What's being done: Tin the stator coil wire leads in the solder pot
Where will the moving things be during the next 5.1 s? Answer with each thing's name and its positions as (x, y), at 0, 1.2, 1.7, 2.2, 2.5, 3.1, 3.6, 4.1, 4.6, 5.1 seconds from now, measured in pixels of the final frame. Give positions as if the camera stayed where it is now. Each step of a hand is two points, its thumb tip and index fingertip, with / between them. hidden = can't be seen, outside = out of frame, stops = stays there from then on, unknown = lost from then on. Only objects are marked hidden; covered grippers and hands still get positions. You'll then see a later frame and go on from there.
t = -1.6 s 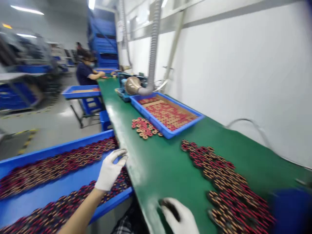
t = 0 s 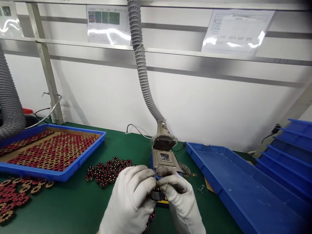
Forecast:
round stator coil with metal ring: (157, 192) (148, 181) (147, 185) (144, 184) (144, 184) (144, 189) (147, 188) (152, 181) (154, 185) (147, 188)
left hand: (149, 191)/(157, 181) (137, 180)/(143, 179) (141, 184)/(145, 180) (131, 178)/(135, 174) (137, 185)/(142, 180) (131, 181)/(135, 180) (125, 179)/(129, 178) (128, 183)/(133, 184) (128, 173)/(130, 167) (137, 178)/(136, 162)
right hand: (165, 186)/(164, 184) (153, 183)/(149, 171) (154, 184)/(148, 174) (151, 186)/(148, 171) (150, 184)/(146, 172) (154, 185)/(145, 176) (156, 187)/(148, 174) (150, 188)/(154, 171) (149, 189)/(160, 184) (142, 194)/(153, 187)

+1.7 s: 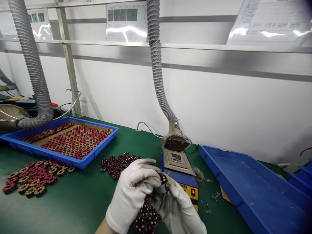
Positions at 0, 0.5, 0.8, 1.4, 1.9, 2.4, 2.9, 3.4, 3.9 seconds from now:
round stator coil with metal ring: (161, 183) (159, 181) (159, 181) (159, 187) (162, 187) (166, 180) (168, 184) (162, 186) (156, 188)
left hand: (156, 181)/(160, 178) (146, 174)/(150, 171) (151, 181)/(156, 178) (146, 177)/(150, 177) (140, 174)/(145, 174) (144, 178)/(149, 181) (145, 169)/(146, 163) (152, 175)/(151, 159) (152, 170)/(151, 158)
right hand: (169, 183)/(162, 172) (166, 184)/(162, 170) (165, 183)/(160, 170) (169, 185)/(159, 174) (172, 187)/(162, 172) (165, 187)/(168, 170) (162, 188)/(176, 184) (156, 191)/(168, 186) (153, 194)/(163, 185)

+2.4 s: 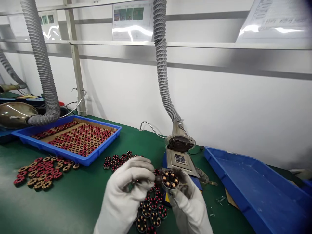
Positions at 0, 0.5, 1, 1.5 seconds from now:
round stator coil with metal ring: (171, 181) (173, 185) (166, 187) (160, 188)
left hand: (149, 178)/(154, 181) (150, 169)/(150, 163) (157, 175)/(155, 160) (157, 170)/(156, 158)
right hand: (170, 188)/(173, 171) (166, 188)/(181, 186) (159, 191)/(173, 187) (157, 194)/(168, 186)

